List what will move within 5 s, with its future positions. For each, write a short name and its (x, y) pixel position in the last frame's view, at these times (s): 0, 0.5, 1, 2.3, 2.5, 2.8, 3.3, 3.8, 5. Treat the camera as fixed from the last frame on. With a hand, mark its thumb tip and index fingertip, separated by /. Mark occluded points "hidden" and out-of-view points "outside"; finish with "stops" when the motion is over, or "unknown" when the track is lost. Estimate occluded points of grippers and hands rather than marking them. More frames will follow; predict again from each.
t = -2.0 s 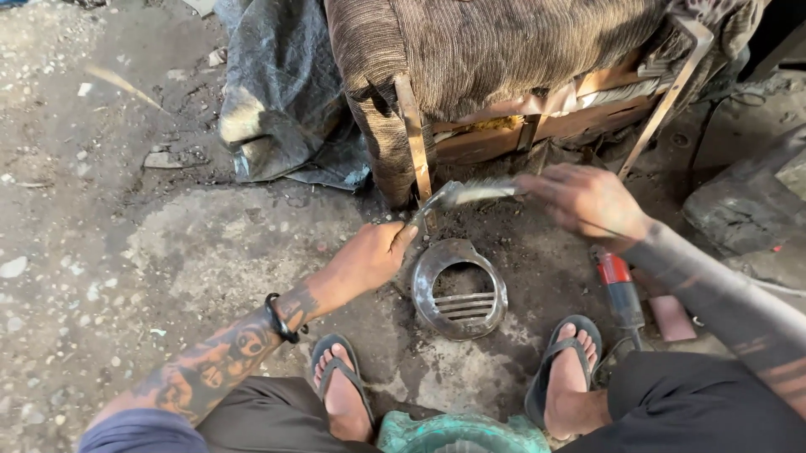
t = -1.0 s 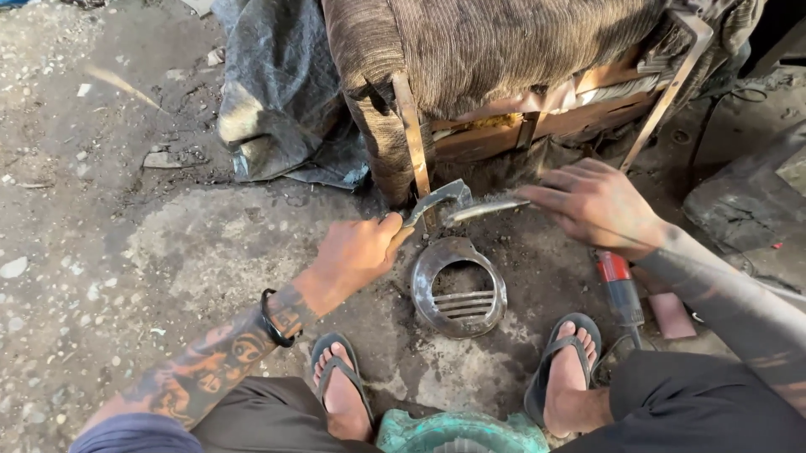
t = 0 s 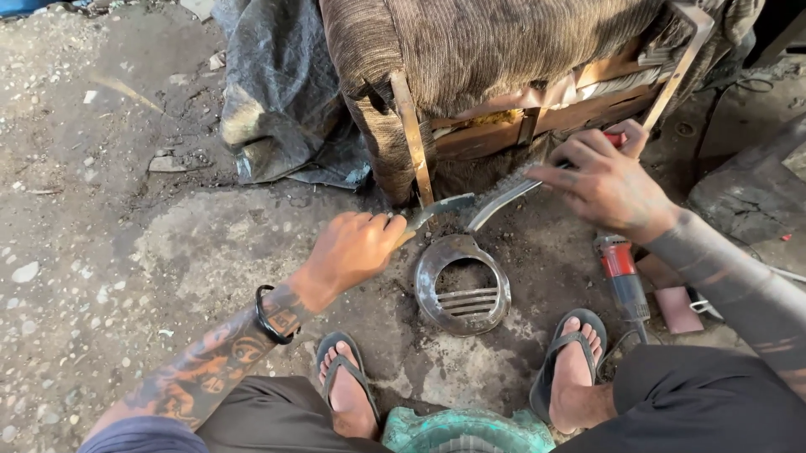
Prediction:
curved metal lever: (423, 215) (426, 220) (428, 221) (427, 218) (426, 219) (426, 217) (427, 240) (423, 209) (422, 197)
wire brush with red handle: (535, 181) (524, 197) (536, 181) (536, 185) (530, 192) (541, 179) (523, 188) (545, 174) (527, 171)
left hand: (413, 233)/(386, 240) (414, 236)/(389, 239) (417, 237)/(392, 241) (414, 236)/(388, 241) (413, 237)/(387, 241) (413, 236)/(387, 245) (421, 247)/(399, 249) (413, 230)/(386, 236) (413, 231)/(413, 228)
right hand: (560, 188)/(531, 169) (551, 197)/(516, 189) (552, 190)/(545, 172) (547, 190)/(538, 177) (564, 199)/(529, 182) (551, 185)/(543, 169) (530, 193)/(525, 178) (552, 182)/(546, 165) (535, 206)/(515, 175)

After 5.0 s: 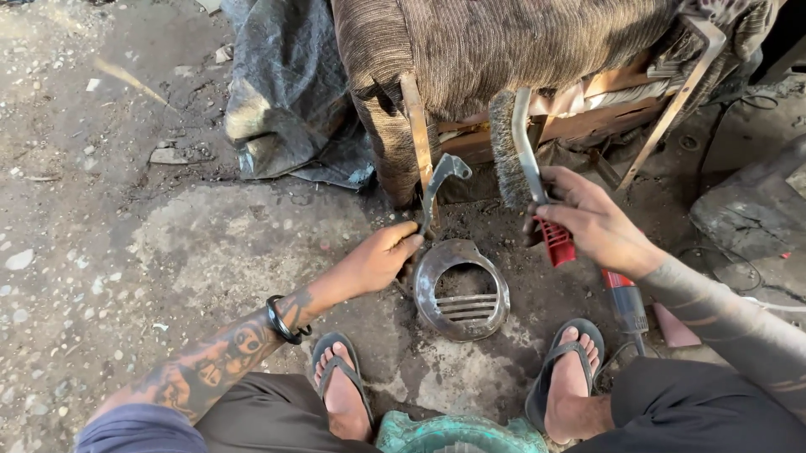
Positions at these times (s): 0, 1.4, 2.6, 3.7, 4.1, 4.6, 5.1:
curved metal lever: (428, 204) (436, 210) (434, 212) (430, 214) (430, 216) (427, 214) (429, 224)
wire brush with red handle: (535, 184) (503, 193) (512, 195) (501, 199) (501, 209) (507, 202) (483, 233)
right hand: (543, 219)/(523, 187) (522, 209)/(500, 182) (527, 208)/(509, 181) (513, 220)/(493, 194) (514, 231)/(494, 209) (521, 212)/(502, 185) (497, 245)/(478, 221)

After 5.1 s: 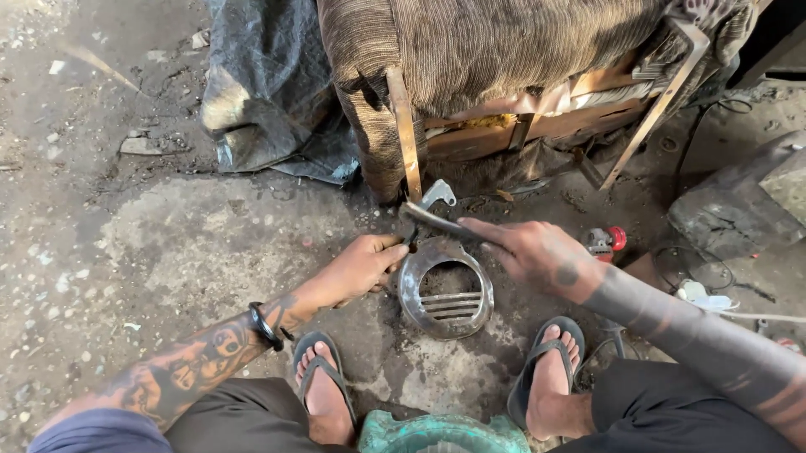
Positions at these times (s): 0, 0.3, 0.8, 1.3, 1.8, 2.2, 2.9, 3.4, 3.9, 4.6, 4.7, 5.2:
wire brush with red handle: (471, 234) (476, 231) (482, 226) (493, 209) (481, 228) (494, 210) (471, 238) (492, 223) (494, 217) (483, 237) (484, 233) (483, 244)
left hand: (396, 247)/(405, 247) (401, 251)/(412, 262) (403, 249)/(414, 255) (403, 249)/(411, 259) (398, 251)/(400, 262) (401, 253)/(403, 254) (402, 251)/(401, 274) (404, 254)/(405, 275) (401, 255)/(400, 253) (402, 256)/(408, 272) (400, 255)/(402, 273) (404, 259)/(401, 281)
right hand: (485, 247)/(466, 222) (491, 245)/(472, 222) (495, 238)/(476, 214) (506, 225)/(492, 198) (493, 241)/(474, 214) (509, 223)/(491, 197) (491, 255)/(470, 226) (505, 239)/(487, 212) (510, 228)/(491, 204) (498, 248)/(475, 225) (498, 245)/(479, 223) (496, 256)/(480, 233)

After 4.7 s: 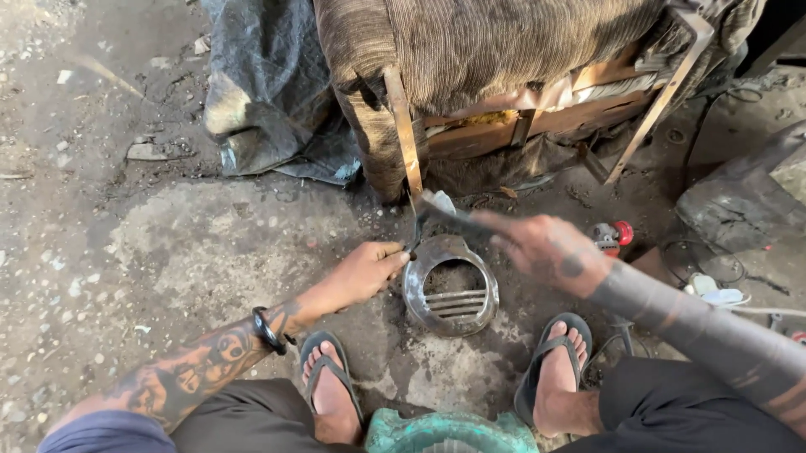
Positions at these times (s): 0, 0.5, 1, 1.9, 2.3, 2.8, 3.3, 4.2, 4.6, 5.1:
wire brush with red handle: (484, 229) (483, 239) (501, 219) (499, 221) (481, 248) (497, 224) (494, 225) (497, 222) (487, 238) (497, 226)
right hand: (497, 241)/(479, 218) (496, 251)/(479, 228) (511, 231)/(498, 213) (508, 234)/(492, 215) (489, 258)/(475, 237) (508, 234)/(493, 216) (506, 233)/(488, 214) (507, 235)/(494, 212) (499, 248)/(480, 230) (508, 236)/(489, 216)

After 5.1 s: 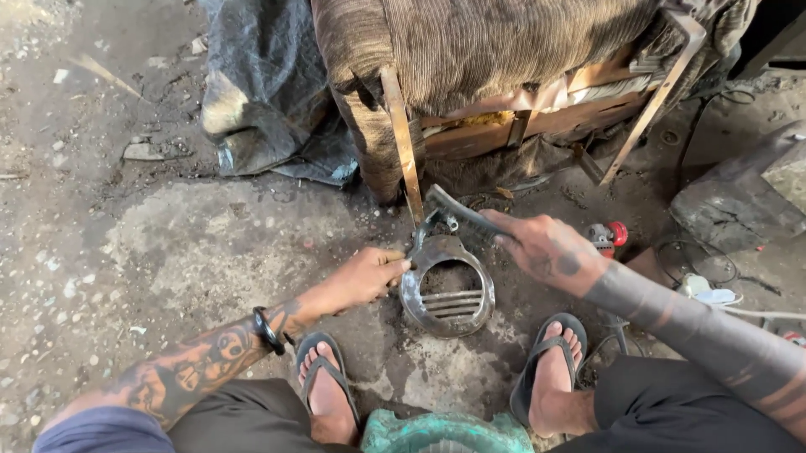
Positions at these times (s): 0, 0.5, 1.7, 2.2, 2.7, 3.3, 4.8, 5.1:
wire brush with red handle: (492, 226) (486, 232) (496, 226) (479, 247) stops
left hand: (402, 262)/(396, 278) (407, 260)/(397, 283) (403, 261)/(410, 267) (402, 264)/(411, 275) (405, 263)/(411, 275) (403, 265)/(415, 271) (402, 268)/(414, 273) (404, 267)/(414, 279)
right hand: (503, 237)/(485, 217) (493, 243)/(473, 224) (509, 235)/(492, 215) (491, 255)/(471, 237) (489, 261)/(468, 242) stops

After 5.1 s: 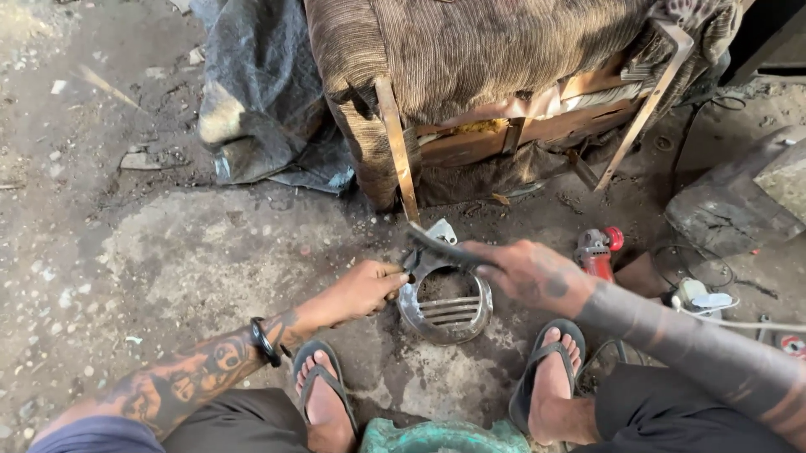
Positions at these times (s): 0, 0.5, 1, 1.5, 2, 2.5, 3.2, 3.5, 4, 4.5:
curved metal lever: (417, 255) (416, 253) (415, 242) (411, 252) (414, 251) (423, 256) (414, 318) (409, 332) (407, 347) (391, 391)
wire brush with red handle: (474, 258) (476, 256) (489, 233) (469, 260) (474, 255) (517, 218) (563, 274) (580, 307) (614, 340) (598, 354)
left hand: (399, 275)/(409, 286) (398, 272)/(405, 288) (402, 267)/(409, 273) (394, 273)/(404, 282) (399, 273)/(408, 279) (408, 279)/(410, 272) (405, 322)/(393, 340) (403, 339)/(391, 340) (404, 360)/(399, 345) (389, 367)/(398, 365)
right hand: (483, 267)/(464, 252) (485, 270)/(464, 248) (500, 246)/(483, 223) (473, 274)/(453, 252) (475, 269)/(458, 247) (516, 224)/(508, 208) (568, 268)/(549, 256) (582, 310)/(568, 306) (620, 349)/(603, 339) (605, 376)/(588, 348)

